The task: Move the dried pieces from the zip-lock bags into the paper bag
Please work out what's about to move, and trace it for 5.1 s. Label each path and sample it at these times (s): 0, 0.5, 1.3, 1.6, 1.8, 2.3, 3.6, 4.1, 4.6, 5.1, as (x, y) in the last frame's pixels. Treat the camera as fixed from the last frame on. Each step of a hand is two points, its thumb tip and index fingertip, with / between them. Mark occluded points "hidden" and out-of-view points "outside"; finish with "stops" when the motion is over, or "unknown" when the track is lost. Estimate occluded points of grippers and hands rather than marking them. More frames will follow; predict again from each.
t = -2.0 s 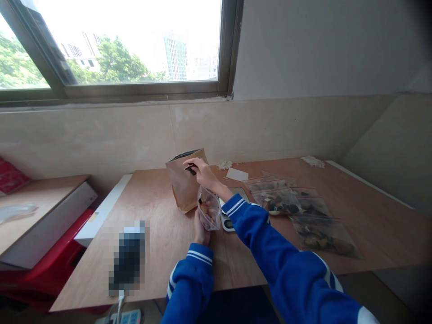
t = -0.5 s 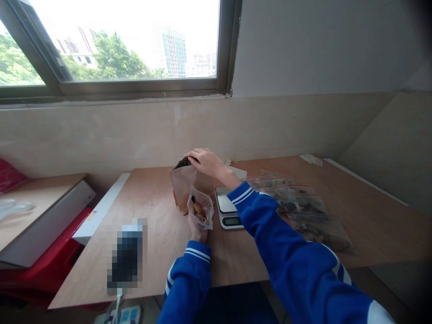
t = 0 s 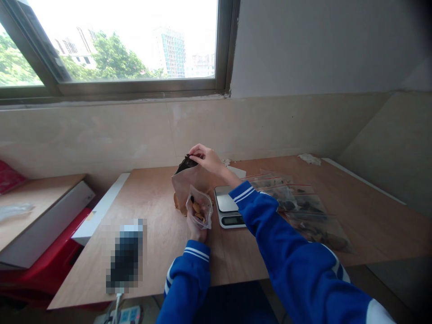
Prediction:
clear zip-lock bag: (199, 208) (198, 208) (197, 207) (198, 207) (198, 207) (198, 207) (201, 210) (206, 209) stops
small dried piece: hidden hidden hidden (211, 201) (209, 200) (203, 180) hidden hidden hidden hidden
right hand: (190, 158)/(191, 155) (189, 160)/(190, 164) (189, 167)/(192, 159) (205, 180)/(204, 183) (211, 206)/(207, 202) (205, 181)/(200, 180) (201, 205)/(198, 212) (201, 213)/(198, 201) (204, 206)/(202, 205) (205, 211)/(199, 203)

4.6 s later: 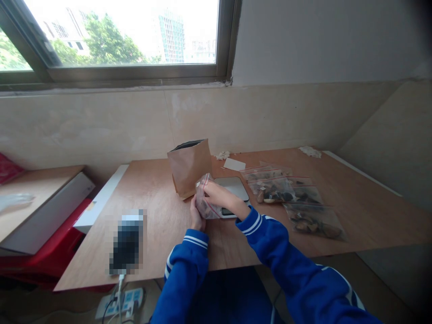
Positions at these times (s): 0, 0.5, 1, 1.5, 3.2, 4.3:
bunch of brown dried pieces: hidden hidden hidden (207, 211) (199, 190) (198, 130)
right hand: (203, 196)/(201, 196) (204, 202)/(199, 194) (203, 203)/(199, 203) (206, 222)/(202, 212) (196, 193)/(190, 192) (194, 125)/(192, 125)

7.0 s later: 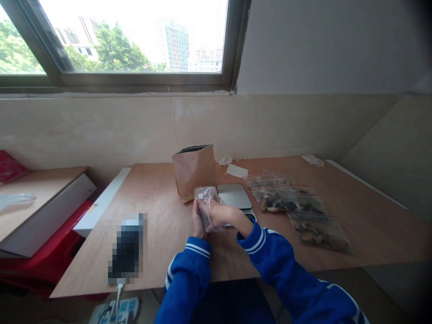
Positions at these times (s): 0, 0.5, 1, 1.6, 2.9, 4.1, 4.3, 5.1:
clear zip-lock bag: (207, 209) (212, 210) (210, 207) (200, 205) (200, 207) (200, 223) (196, 221) (196, 221)
left hand: (196, 199)/(207, 195) (201, 198)/(209, 193) (198, 199)/(208, 195) (192, 201)/(196, 194) (189, 201)/(195, 193) (193, 214)/(189, 213) (195, 216)/(183, 206) (216, 226)/(213, 209)
right hand: (208, 234)/(198, 205) (211, 227)/(206, 220) (210, 221)/(208, 224) (202, 160)/(200, 159) (196, 166)/(194, 166) (274, 214)/(272, 207) (275, 216)/(274, 203) (295, 203)/(294, 202)

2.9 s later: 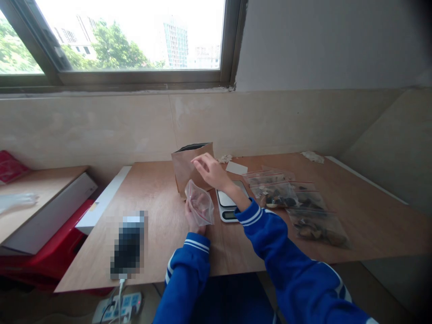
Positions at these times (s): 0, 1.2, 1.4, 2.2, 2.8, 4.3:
clear zip-lock bag: (200, 204) (199, 219) (193, 219) stops
clear zip-lock bag: (273, 195) (273, 195) (273, 195) (277, 195) (227, 221) (228, 204)
left hand: (189, 198)/(195, 190) (193, 211)/(189, 210) (195, 213)/(183, 203) (216, 222)/(212, 206) (240, 221)/(239, 219) (216, 205)/(225, 200)
right hand: (195, 163)/(192, 164) (273, 210)/(271, 203) (274, 212)/(273, 199) (293, 198)/(292, 198) (251, 216)/(250, 203) (253, 192)/(248, 196)

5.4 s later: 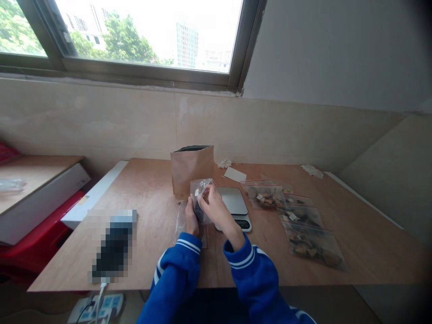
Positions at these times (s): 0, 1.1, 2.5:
bunch of dark dried pieces: hidden (200, 196) (190, 149)
right hand: (200, 194)/(201, 188) (193, 200)/(192, 198) (184, 149)/(183, 147)

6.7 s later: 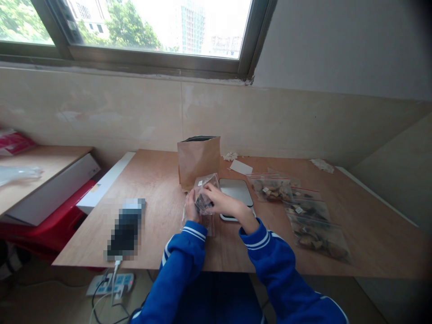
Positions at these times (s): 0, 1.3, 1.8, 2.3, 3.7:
bunch of tan dried pieces: hidden (204, 190) (207, 186) (208, 154) (191, 132)
right hand: (205, 210)/(198, 199) (204, 194)/(199, 188) (211, 190)/(202, 187) (213, 153)/(212, 150) (196, 132)/(193, 126)

